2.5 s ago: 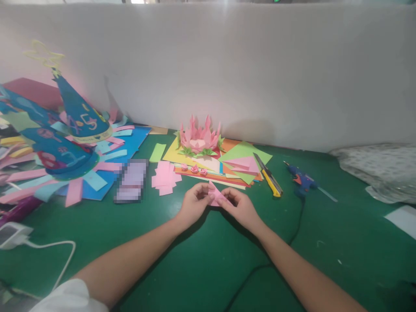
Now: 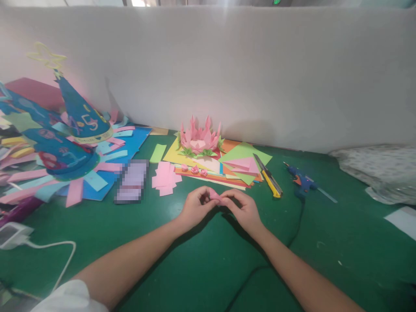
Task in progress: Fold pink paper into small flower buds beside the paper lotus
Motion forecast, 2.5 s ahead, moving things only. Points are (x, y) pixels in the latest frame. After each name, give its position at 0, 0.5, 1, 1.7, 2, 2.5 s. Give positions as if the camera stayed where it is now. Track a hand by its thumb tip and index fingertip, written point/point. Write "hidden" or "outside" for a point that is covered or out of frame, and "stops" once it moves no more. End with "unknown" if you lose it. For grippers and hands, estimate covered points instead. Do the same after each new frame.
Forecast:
left hand: (219, 200)/(215, 200) (218, 196)/(212, 184) (216, 194)/(211, 185) (218, 195)/(210, 193) (217, 197)/(212, 190) (219, 198)/(220, 195)
right hand: (223, 199)/(222, 201) (223, 199)/(222, 199) (223, 200)/(216, 195) (229, 193)/(225, 187) (227, 197)/(223, 191) (228, 198)/(225, 196)

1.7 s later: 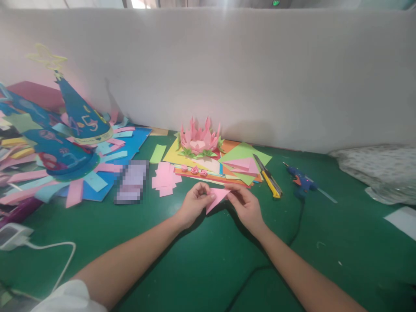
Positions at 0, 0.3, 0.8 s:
left hand: (218, 195)/(209, 193) (217, 197)/(212, 190) (219, 199)/(220, 195)
right hand: (229, 194)/(225, 188) (226, 197)/(223, 191) (228, 198)/(225, 197)

